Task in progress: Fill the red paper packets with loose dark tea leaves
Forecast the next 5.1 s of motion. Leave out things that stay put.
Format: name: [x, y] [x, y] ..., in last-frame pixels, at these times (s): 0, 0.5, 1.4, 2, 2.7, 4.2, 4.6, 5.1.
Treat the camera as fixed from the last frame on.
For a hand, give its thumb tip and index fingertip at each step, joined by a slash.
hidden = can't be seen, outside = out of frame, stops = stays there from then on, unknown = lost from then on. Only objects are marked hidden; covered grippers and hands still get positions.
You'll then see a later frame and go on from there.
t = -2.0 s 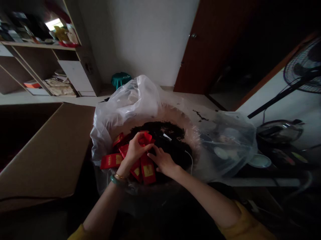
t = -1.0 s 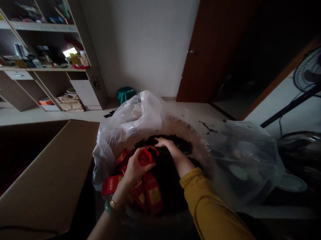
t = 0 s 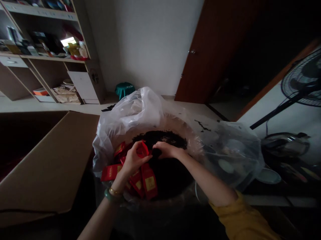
red paper tea packet: [142, 151] [147, 151] [155, 148] [154, 149] [153, 153] [152, 151] stops
left hand: [151, 155]/[144, 143] [154, 155]/[148, 143] [158, 159]/[152, 144] [158, 156]/[154, 149] [162, 160]/[157, 153] [158, 158]/[154, 150] [159, 157]/[156, 150] [160, 155]/[157, 149]
right hand: [158, 158]/[151, 153] [162, 144]/[161, 142] [158, 146]/[151, 134] [159, 146]/[149, 135] [159, 143]/[150, 132] [162, 142]/[158, 137] [158, 144]/[153, 143] [159, 149]/[156, 140]

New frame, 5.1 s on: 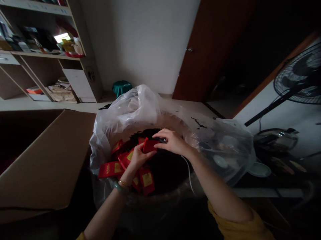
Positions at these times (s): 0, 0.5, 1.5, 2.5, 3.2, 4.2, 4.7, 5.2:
red paper tea packet: [150, 146] [152, 154] [155, 158] [149, 154] [151, 153] [151, 160] stops
black corded handheld heat sealer: hidden hidden hidden [168, 141] [162, 135] [156, 148] stops
left hand: [157, 151]/[153, 146] [152, 142]/[152, 144] [154, 146]/[150, 148] [158, 152]/[155, 150] [160, 153]/[156, 149] [157, 152]/[156, 147] [160, 155]/[158, 154] [160, 154]/[157, 155]
right hand: [156, 146]/[152, 137] [154, 145]/[155, 147] [154, 147]/[157, 144] [169, 147]/[169, 145] [156, 149]/[160, 146] [158, 151]/[163, 151] [158, 152]/[156, 150] [158, 151]/[157, 147]

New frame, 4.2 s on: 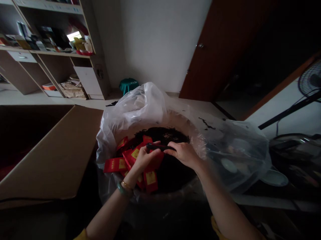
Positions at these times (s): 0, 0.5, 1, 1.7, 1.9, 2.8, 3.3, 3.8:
black corded handheld heat sealer: [160, 147] [162, 147] [162, 147] [163, 146] [163, 146] [162, 146] [169, 136] [174, 138]
left hand: [162, 150]/[161, 146] [165, 154]/[163, 153] [165, 153]/[162, 154] [163, 152]/[159, 144] [162, 151]/[159, 142] [161, 150]/[159, 146] [158, 145]/[160, 147] unknown
right hand: [163, 150]/[167, 150] [163, 151]/[161, 148] [162, 150]/[162, 146] [162, 150]/[161, 143] [162, 148]/[161, 144] [162, 149]/[161, 144] [161, 146]/[164, 139] [169, 142]/[172, 137]

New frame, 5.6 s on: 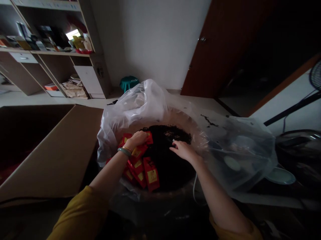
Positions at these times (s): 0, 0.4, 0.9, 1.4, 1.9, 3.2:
red paper tea packet: hidden [148, 138] [160, 149] [161, 155] [158, 156] [158, 152]
right hand: [171, 148]/[172, 146] [166, 143]/[164, 137] [167, 140]/[167, 128] [165, 144]/[159, 135] [162, 145]/[164, 150] [159, 150]/[155, 156]

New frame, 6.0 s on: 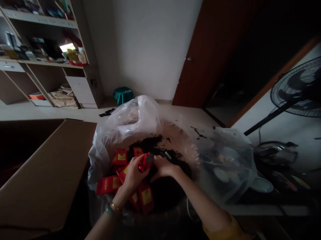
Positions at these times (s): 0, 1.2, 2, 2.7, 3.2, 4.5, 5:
red paper tea packet: [146, 162] [141, 159] [147, 159] [151, 157] [147, 158] [142, 157] [145, 157]
handful of dark tea leaves: hidden [163, 177] [160, 153] [158, 152] [156, 151] [156, 155] hidden
left hand: [146, 166]/[146, 154] [144, 163]/[142, 151] [149, 164]/[149, 151] [153, 162]/[152, 149] [151, 160]/[148, 149] [146, 158]/[145, 147] [149, 159]/[147, 147]
right hand: [152, 184]/[145, 161] [167, 191]/[163, 162] [158, 157]/[154, 150] [159, 155]/[152, 149] [163, 157]/[157, 147] [155, 159]/[151, 158] [153, 146]/[148, 141]

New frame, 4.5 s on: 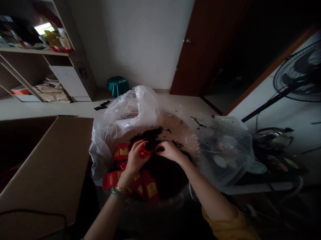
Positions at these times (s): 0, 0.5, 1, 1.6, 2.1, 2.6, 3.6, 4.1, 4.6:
red paper tea packet: [144, 151] [148, 151] [154, 152] [156, 149] [156, 154] [152, 153] [154, 156] stops
left hand: [149, 153]/[147, 142] [152, 153]/[149, 141] [157, 155]/[154, 141] [157, 152]/[157, 150] [160, 162]/[155, 153] [159, 159]/[154, 154] [160, 164]/[158, 151] [159, 160]/[154, 160] [159, 159]/[153, 159]
right hand: [158, 153]/[154, 151] [156, 141]/[150, 136] [157, 158]/[158, 154] [156, 149]/[162, 151] [154, 146]/[162, 152] [151, 154]/[154, 153] [157, 155]/[158, 157] stops

